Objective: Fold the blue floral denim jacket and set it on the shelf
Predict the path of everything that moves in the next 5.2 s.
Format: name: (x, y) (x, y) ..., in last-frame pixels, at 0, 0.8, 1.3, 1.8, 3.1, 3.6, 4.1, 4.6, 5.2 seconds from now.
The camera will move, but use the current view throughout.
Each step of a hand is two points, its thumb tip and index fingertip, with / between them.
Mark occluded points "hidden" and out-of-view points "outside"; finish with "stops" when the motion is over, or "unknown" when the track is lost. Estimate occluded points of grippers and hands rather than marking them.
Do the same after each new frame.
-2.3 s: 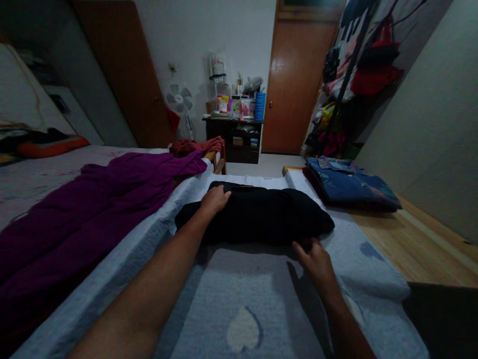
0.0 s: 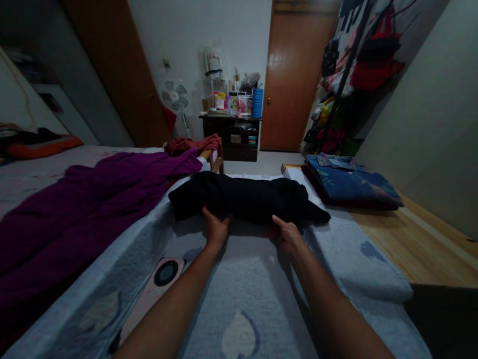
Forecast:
black jacket: (248, 199) (245, 201) (243, 208) (244, 213) (240, 242) (243, 252) (243, 251) (244, 261) (246, 253)
left hand: (229, 213)/(209, 201) (194, 194)/(197, 187) (212, 247)/(212, 227) (210, 211)/(215, 199) (192, 236)/(205, 221) (199, 226)/(202, 212) (218, 325)/(233, 309) (200, 304)/(206, 295) (215, 268)/(223, 235)
right hand: (272, 216)/(275, 217) (299, 208)/(301, 207) (269, 236)/(266, 228) (303, 217)/(299, 215) (314, 237)/(305, 221) (312, 229)/(312, 216) (285, 301)/(288, 294) (315, 315)/(308, 312) (297, 273)/(287, 255)

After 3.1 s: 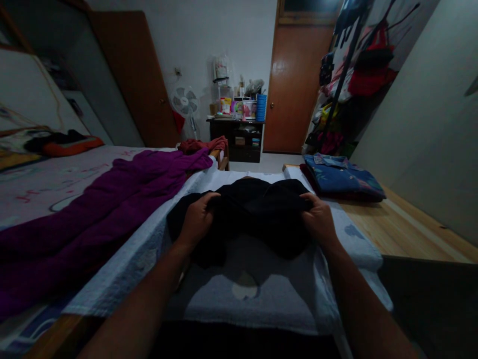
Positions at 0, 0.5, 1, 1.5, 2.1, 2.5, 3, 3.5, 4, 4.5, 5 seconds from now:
black jacket: (246, 212) (248, 222) (248, 223) (250, 226) (250, 227) (249, 227) (253, 230) (254, 231) (254, 231) (254, 230) (254, 223)
left hand: (212, 207)/(221, 198) (215, 203)/(218, 193) (230, 272)/(241, 263) (219, 250)/(223, 247) (227, 236)/(233, 212) (227, 244)/(232, 242) (237, 204)/(235, 199) (229, 187)/(226, 184) (235, 192)/(234, 190) (224, 195)/(225, 194) (224, 170)/(225, 169)
right hand: (301, 210)/(295, 200) (301, 207)/(302, 198) (279, 256)/(281, 253) (299, 261)/(295, 261) (290, 242)/(283, 230) (284, 253)/(278, 246) (281, 190)/(279, 181) (280, 192)/(282, 190) (277, 183)/(280, 186) (279, 189)/(279, 190) (284, 175)/(283, 174)

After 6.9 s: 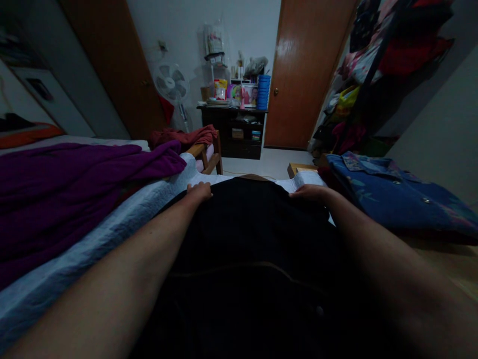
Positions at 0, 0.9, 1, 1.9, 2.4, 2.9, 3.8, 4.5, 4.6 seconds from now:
black jacket: (250, 265) (250, 259) (251, 260) (244, 286) (240, 295) (241, 295) (242, 291) (242, 288) (243, 287)
left hand: (212, 194)/(208, 190) (245, 211)/(238, 195) (245, 213)/(238, 196) (266, 307)/(263, 260) unknown
right hand: (289, 197)/(295, 203) (306, 189)/(305, 191) (312, 196)/(308, 196) (332, 240)/(324, 225) (315, 260)/(294, 234) (362, 220)/(342, 207) unknown

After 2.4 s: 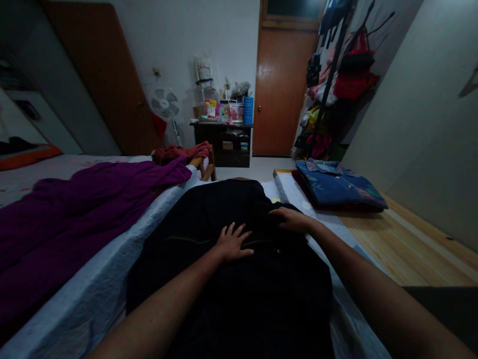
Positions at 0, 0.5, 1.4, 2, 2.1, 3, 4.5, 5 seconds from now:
black jacket: (238, 251) (238, 251) (239, 251) (239, 250) (240, 250) (243, 247) (239, 261) (235, 266)
right hand: (282, 225)/(270, 212) (305, 197)/(296, 192) unknown

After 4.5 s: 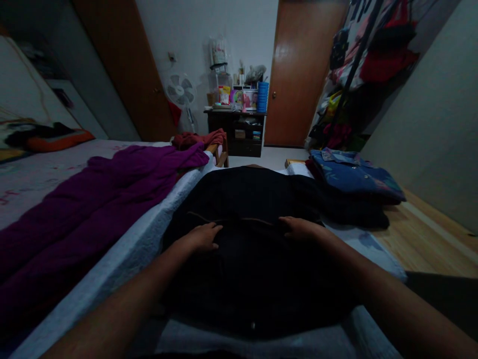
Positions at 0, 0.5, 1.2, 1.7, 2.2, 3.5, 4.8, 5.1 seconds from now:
left hand: (216, 248)/(223, 228) (193, 304)/(215, 262) (179, 288)/(196, 266) (226, 299)/(237, 296) (250, 351)/(269, 320) (272, 247)/(269, 230) (272, 233)/(269, 219) (271, 232)/(268, 219)
right hand: (287, 236)/(279, 219) (324, 311)/(301, 264) (367, 300)/(347, 267) (373, 295)/(362, 268) (362, 280)/(354, 269) (309, 212)/(312, 217) (319, 199)/(317, 198) (300, 205)/(301, 195)

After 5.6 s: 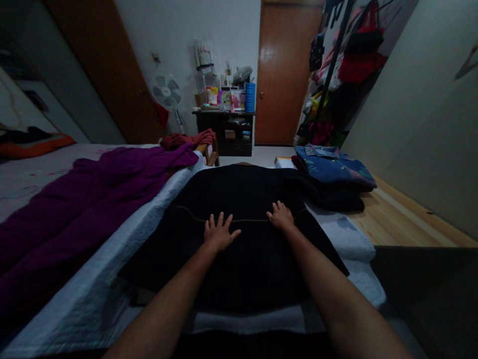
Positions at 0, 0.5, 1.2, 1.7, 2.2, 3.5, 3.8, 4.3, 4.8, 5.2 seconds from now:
black jacket: (240, 229) (239, 232) (244, 231) (246, 230) (247, 230) stops
left hand: (242, 230)/(232, 216) (227, 236)/(224, 222) (192, 223)/(197, 221) (168, 230)/(167, 225) (161, 202)/(164, 199) (184, 205)/(186, 194) (226, 203)/(224, 182) (203, 225)/(201, 211) (185, 223)/(197, 215) (186, 231)/(187, 234)
right hand: (268, 212)/(274, 204) (239, 228)/(242, 215) stops

